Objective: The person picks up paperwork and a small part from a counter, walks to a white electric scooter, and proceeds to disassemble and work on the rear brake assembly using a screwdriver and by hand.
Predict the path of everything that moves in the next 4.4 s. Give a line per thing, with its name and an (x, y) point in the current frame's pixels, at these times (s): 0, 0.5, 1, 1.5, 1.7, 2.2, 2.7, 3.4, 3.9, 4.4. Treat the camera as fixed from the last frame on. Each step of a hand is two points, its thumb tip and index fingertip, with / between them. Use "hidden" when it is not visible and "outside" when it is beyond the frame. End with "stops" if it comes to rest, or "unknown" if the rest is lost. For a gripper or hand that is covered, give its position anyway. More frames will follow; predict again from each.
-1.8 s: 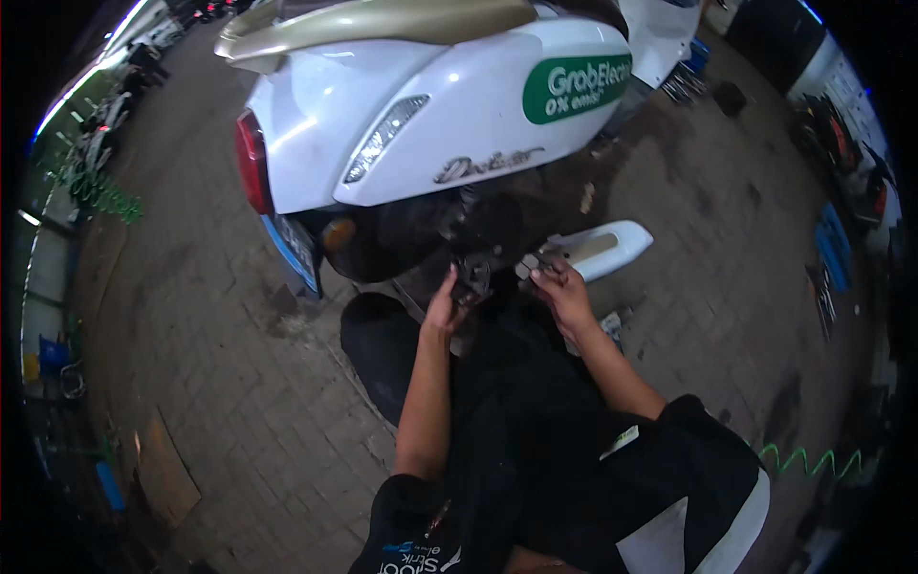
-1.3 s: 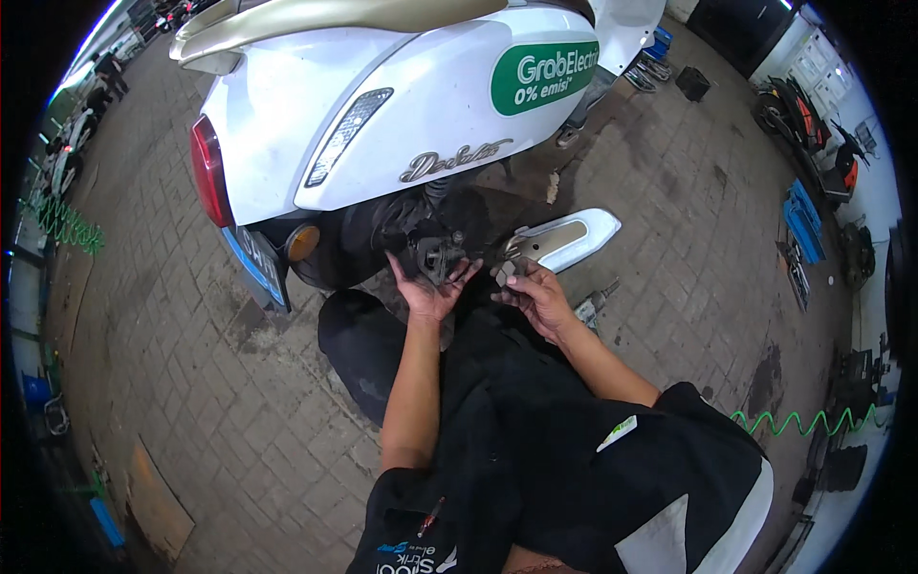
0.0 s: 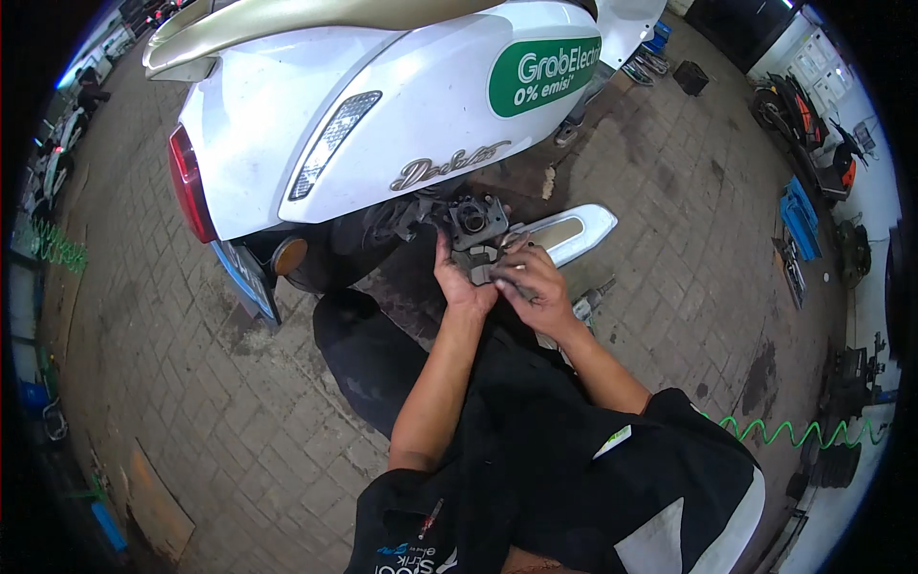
black brake caliper: (475, 221) (467, 233) (489, 221) (492, 220) (489, 224) (485, 232) (474, 236) (451, 231) (451, 226) (447, 235)
dark brake pad: (508, 268) (504, 260) (510, 257) (505, 236) (486, 243) (481, 240) (474, 240) (448, 231) (449, 226) (445, 236)
dark brake pad: (482, 271) (467, 284) (477, 278) (481, 276) (477, 280) hidden hidden hidden hidden hidden
left hand: (443, 226)/(483, 204) (431, 240)/(458, 217) (457, 235)/(469, 224) (464, 229)/(463, 211) (460, 230)/(461, 211) (461, 237)/(462, 220) (444, 237)/(452, 221) (421, 231)/(437, 220) (459, 238)/(441, 216) (463, 246)/(432, 223)
right hand: (503, 282)/(502, 268) (503, 265)/(505, 251) (523, 271)/(516, 249) (516, 241)/(509, 241) (496, 245)/(492, 255) (481, 252)/(492, 264) (492, 249)/(497, 240) (473, 226)/(466, 211) (480, 220)/(472, 206) (469, 229)/(460, 217)

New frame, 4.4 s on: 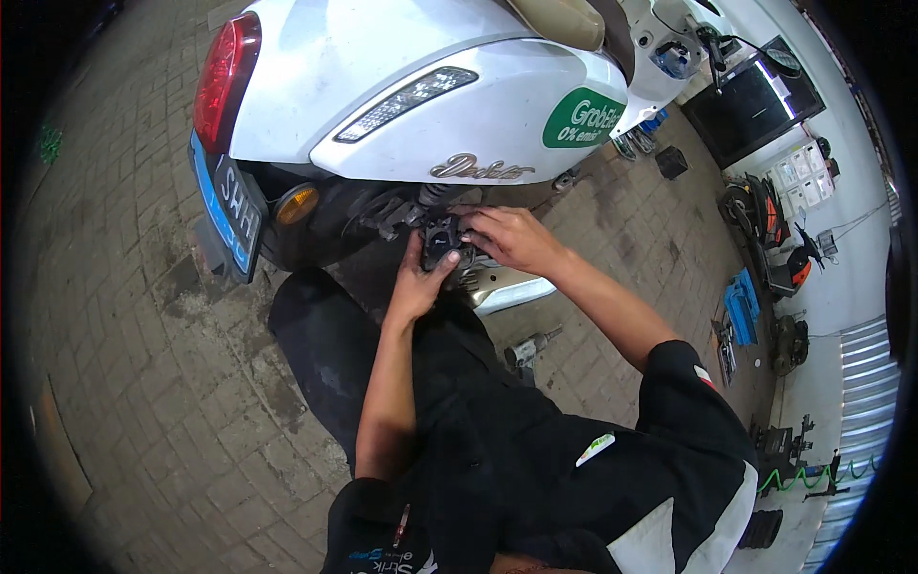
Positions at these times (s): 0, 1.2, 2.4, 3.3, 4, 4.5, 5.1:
black brake caliper: (443, 241) (446, 254) (469, 251) (430, 263) (471, 237) stops
dark brake pad: (440, 241) (443, 251) (465, 246) (415, 258) hidden hidden hidden
yellow-handled screwdriver: hidden hidden hidden hidden hidden (514, 301) (496, 281)
left hand: (455, 256)/(424, 227) (462, 262)/(441, 239) (476, 268)/(449, 230) (402, 228)/(454, 237) (447, 204)/(476, 224) (461, 208)/(476, 219) (462, 216)/(478, 224)
right hand: (471, 240)/(466, 226) (472, 251)/(473, 237) (486, 251)/(488, 225) (478, 293)/(461, 282) (461, 393)/(463, 390) (530, 330)/(529, 308) (497, 299)/(503, 279)

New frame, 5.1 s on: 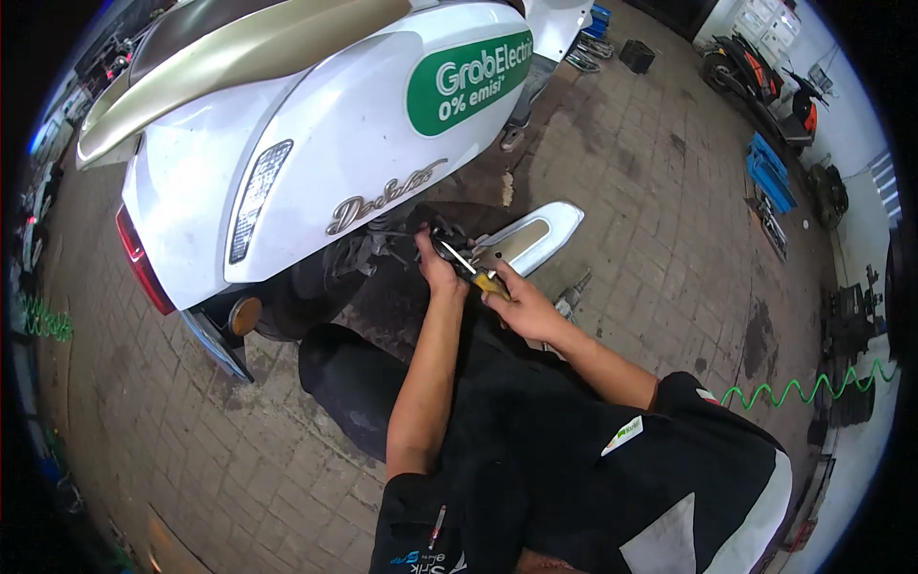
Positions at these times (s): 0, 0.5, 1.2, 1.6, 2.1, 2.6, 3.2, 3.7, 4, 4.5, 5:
black brake caliper: (448, 240) (443, 232) (434, 236) (431, 230) (439, 245) (440, 232) (444, 231) (443, 233) (444, 232) (442, 236) (407, 257)
dark brake pad: hidden hidden hidden hidden (447, 282) (456, 270) (475, 258) (461, 245) (454, 243) (445, 236) hidden
yellow-handled screwdriver: (476, 274) (470, 276) (482, 266) (475, 264) (551, 307) (493, 286) (500, 258) (483, 256) (487, 235) (486, 232) (518, 263)
left hand: (420, 224)/(442, 222) (409, 223)/(439, 212) (400, 224)/(433, 211) (395, 219)/(422, 204) (397, 237)/(438, 221) (398, 223)/(433, 210) (410, 218)/(447, 213) (409, 226)/(440, 216) (409, 226)/(440, 215) (400, 245)/(426, 222) (396, 271)/(409, 248)
right hand: (483, 293)/(484, 268) (471, 292)/(473, 267) (481, 287)/(481, 256) (474, 282)/(473, 247) (528, 323)/(533, 303) (465, 284)/(464, 263) (469, 267)/(477, 246) (463, 256)/(466, 241) (461, 250)/(467, 239) (456, 250)/(467, 237) (493, 257)/(493, 248)

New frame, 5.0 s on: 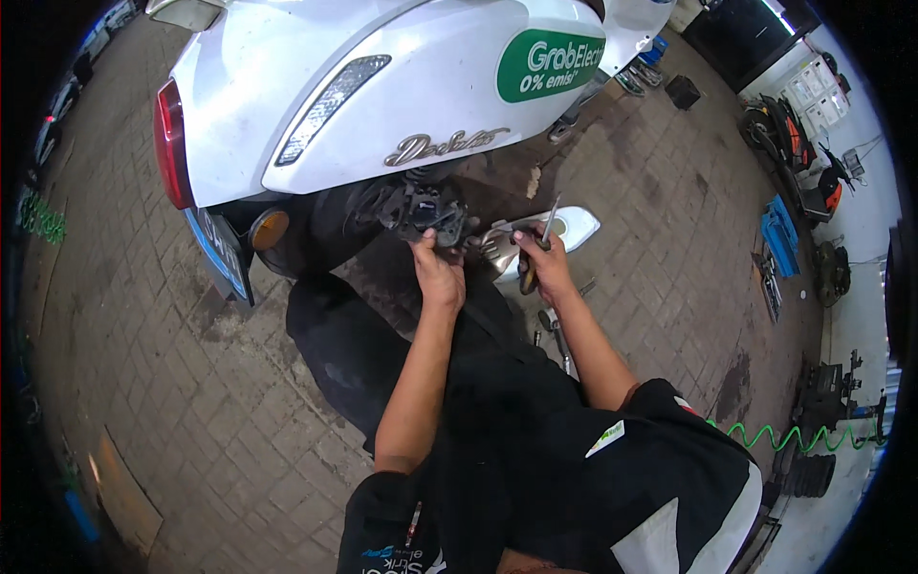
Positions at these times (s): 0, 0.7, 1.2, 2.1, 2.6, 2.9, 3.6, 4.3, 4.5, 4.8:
black brake caliper: (435, 218) (394, 233) (398, 239) (435, 238) (439, 237) (443, 237) stops
yellow-handled screwdriver: (539, 250) (541, 366) (554, 352) stops
L-shaped hex key: hidden (496, 329) (492, 331) (502, 229) (491, 224) (508, 228) (514, 226) (508, 228) (499, 229) (512, 259)
small metal brake pad pin: hidden (518, 349) (511, 323) (481, 226) (461, 220) (470, 223) (482, 225) (479, 226) (471, 229) (469, 228)
left hand: (421, 229)/(438, 210) (362, 232)/(385, 211) (371, 233)/(400, 216) (437, 252)/(411, 215) (438, 250)/(419, 212) (441, 251)/(420, 212) (454, 255)/(435, 210) stops
right hand: (516, 238)/(516, 231) (526, 375)/(529, 369) (509, 337)/(508, 323) (492, 225)/(492, 210) (472, 221)/(472, 211) (490, 226)/(484, 217) (493, 226)/(496, 226) (484, 227)/(493, 229) (476, 227)/(489, 229) (471, 225)/(482, 235)

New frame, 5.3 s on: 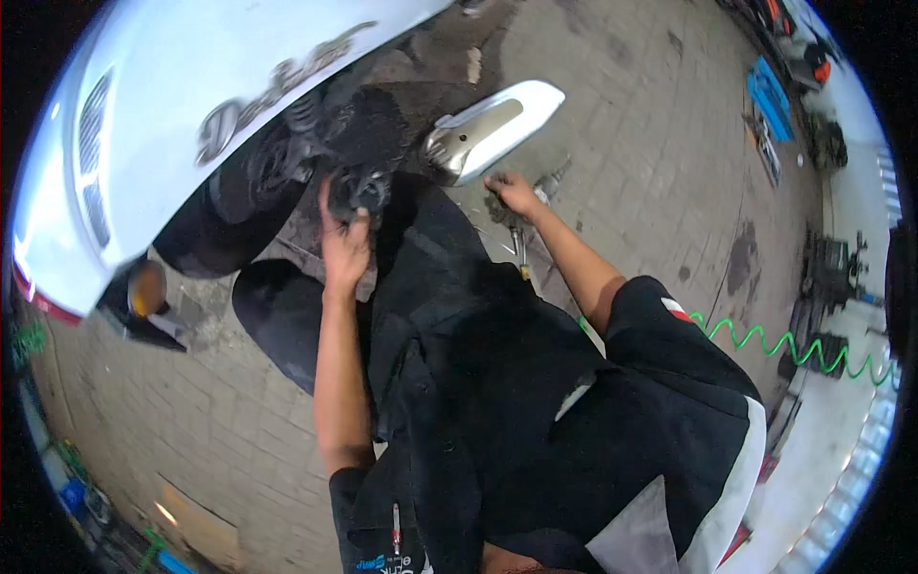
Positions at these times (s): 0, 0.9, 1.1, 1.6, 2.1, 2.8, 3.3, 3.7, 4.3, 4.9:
black brake caliper: (359, 194) (364, 201) (369, 191) (365, 187) (373, 177) (383, 178) (368, 188) stops
L-shaped hex key: (495, 184) (477, 158) (429, 153) (395, 167) hidden hidden (393, 164) (392, 157) (395, 153) (397, 150)
small metal brake pad pin: hidden hidden (420, 158) (382, 170) hidden hidden (382, 172) (385, 169) hidden hidden
left hand: (367, 206)/(330, 175) (366, 216)/(330, 184) (371, 209)/(336, 174) (369, 202)/(333, 166) (372, 195)/(340, 161) (394, 199)/(356, 157) (380, 207)/(340, 165) (381, 207)/(344, 166) (383, 208)/(347, 164) (379, 210)/(342, 170)
right hand: (486, 183)/(492, 191) (477, 164)/(478, 163) (434, 160)/(433, 155) (399, 170)/(397, 161) (411, 157)/(393, 155) (415, 156)/(421, 176) (400, 139)/(384, 139) (420, 169)/(405, 163) (446, 191)/(415, 184) (437, 165)/(414, 151)

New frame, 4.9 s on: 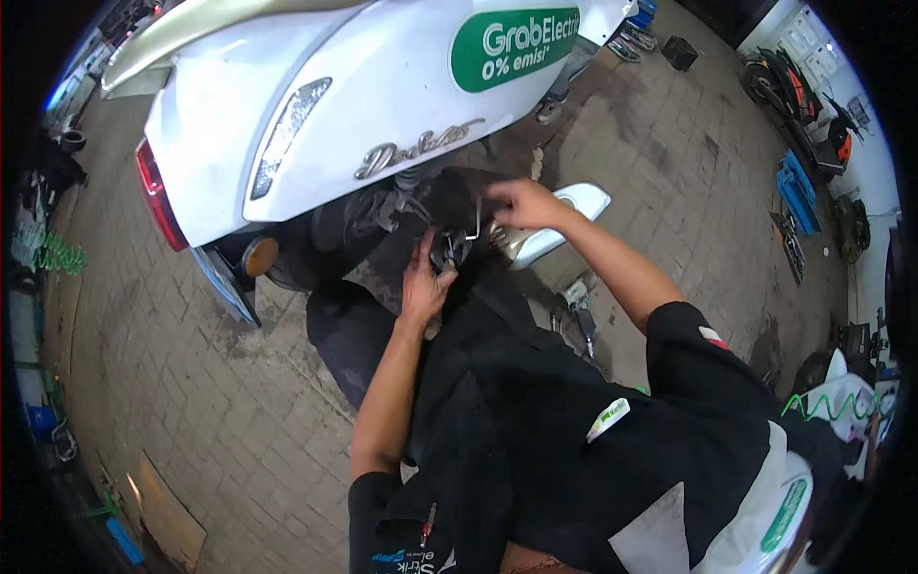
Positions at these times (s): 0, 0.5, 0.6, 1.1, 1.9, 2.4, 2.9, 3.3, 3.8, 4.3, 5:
black brake caliper: (449, 250) (442, 252) (445, 253) (449, 249) (435, 244) (417, 253) (446, 239) stops
L-shaped hex key: (478, 222) (474, 226) (487, 231) (473, 241) (488, 226) (513, 311) (514, 299) (523, 211) (483, 227) (487, 233) (496, 227)
left hand: (452, 269)/(429, 228) (451, 268)/(427, 228) (452, 267)/(428, 228) (456, 259)/(426, 226) (443, 256)/(410, 224) (418, 266)/(415, 287) (440, 249)/(441, 259) (446, 255)/(419, 228) (445, 255)/(420, 219) (448, 259)/(423, 219) (453, 256)/(426, 219)
right hand: (508, 241)/(490, 227) (499, 214)/(493, 196) (505, 242)/(504, 222) (478, 248)/(481, 270) (484, 235)/(485, 252) (511, 314)/(514, 309) (518, 304)/(517, 297) (521, 222)/(518, 216) (483, 232)/(476, 217) (493, 238)/(492, 226) (494, 233)/(494, 227)

